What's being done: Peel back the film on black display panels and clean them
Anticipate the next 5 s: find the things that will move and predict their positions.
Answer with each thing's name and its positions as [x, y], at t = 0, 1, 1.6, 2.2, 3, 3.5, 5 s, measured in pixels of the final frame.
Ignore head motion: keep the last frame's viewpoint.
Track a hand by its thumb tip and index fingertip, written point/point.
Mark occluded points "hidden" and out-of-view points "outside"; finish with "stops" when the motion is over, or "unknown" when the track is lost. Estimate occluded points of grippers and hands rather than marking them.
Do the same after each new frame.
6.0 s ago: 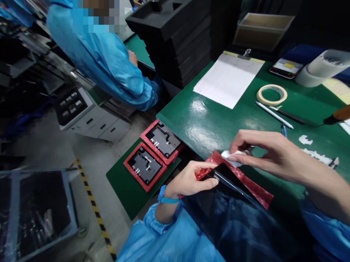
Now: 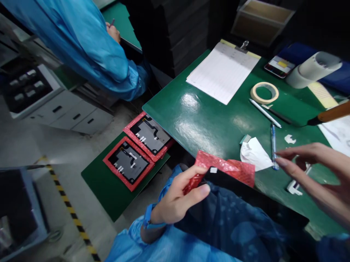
black display panel on red bubble wrap: [241, 211] [207, 170] [226, 175] [222, 173] [222, 176] [221, 176] hidden
blue ballpoint pen: [274, 146] [301, 150] [231, 151] [227, 157] [226, 155] [226, 155] [233, 136]
small white sticker: [213, 170] [173, 144] [195, 152] [195, 152] [195, 152] [194, 152] hidden
left hand: [210, 184]/[210, 176] [176, 149]/[175, 146] [196, 163]/[181, 144] [195, 154]/[195, 162] [195, 153]/[199, 149] [194, 154]/[199, 150] unknown
right hand: [277, 162]/[277, 156] [297, 146]/[296, 146] [191, 145]/[203, 156] [192, 148]/[205, 157] [193, 147]/[206, 156] [193, 147]/[206, 157] [204, 127]/[213, 126]

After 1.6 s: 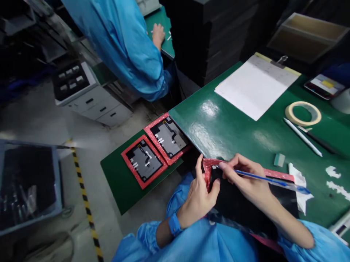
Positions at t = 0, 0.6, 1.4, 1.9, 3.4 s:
blue ballpoint pen: [265, 179] [247, 181] [244, 178] [244, 178] [256, 161]
left hand: [215, 179]/[199, 155] [215, 170]/[213, 177] [216, 169]/[219, 164] [215, 169]/[218, 165] unknown
right hand: [219, 163]/[227, 175] [215, 164]/[229, 176] [216, 162]/[231, 176] [217, 163]/[231, 177] [234, 146]/[240, 144]

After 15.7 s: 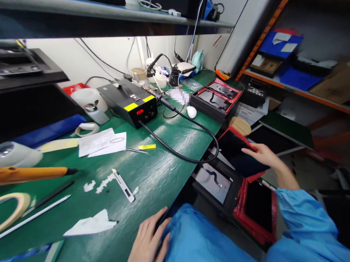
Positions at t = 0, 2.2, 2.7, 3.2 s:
black display panel on red bubble wrap: [236, 150] outside outside outside
left hand: [165, 233]/[170, 220] outside unknown

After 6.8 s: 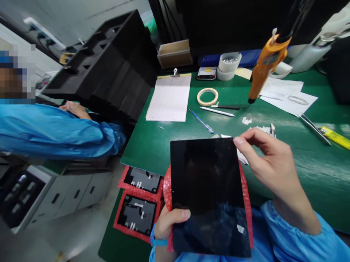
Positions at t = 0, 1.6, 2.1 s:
black display panel on red bubble wrap: [208, 195] [214, 202] hidden
right hand: [233, 137]/[240, 149] [199, 126]/[209, 136] [223, 125]/[233, 135]

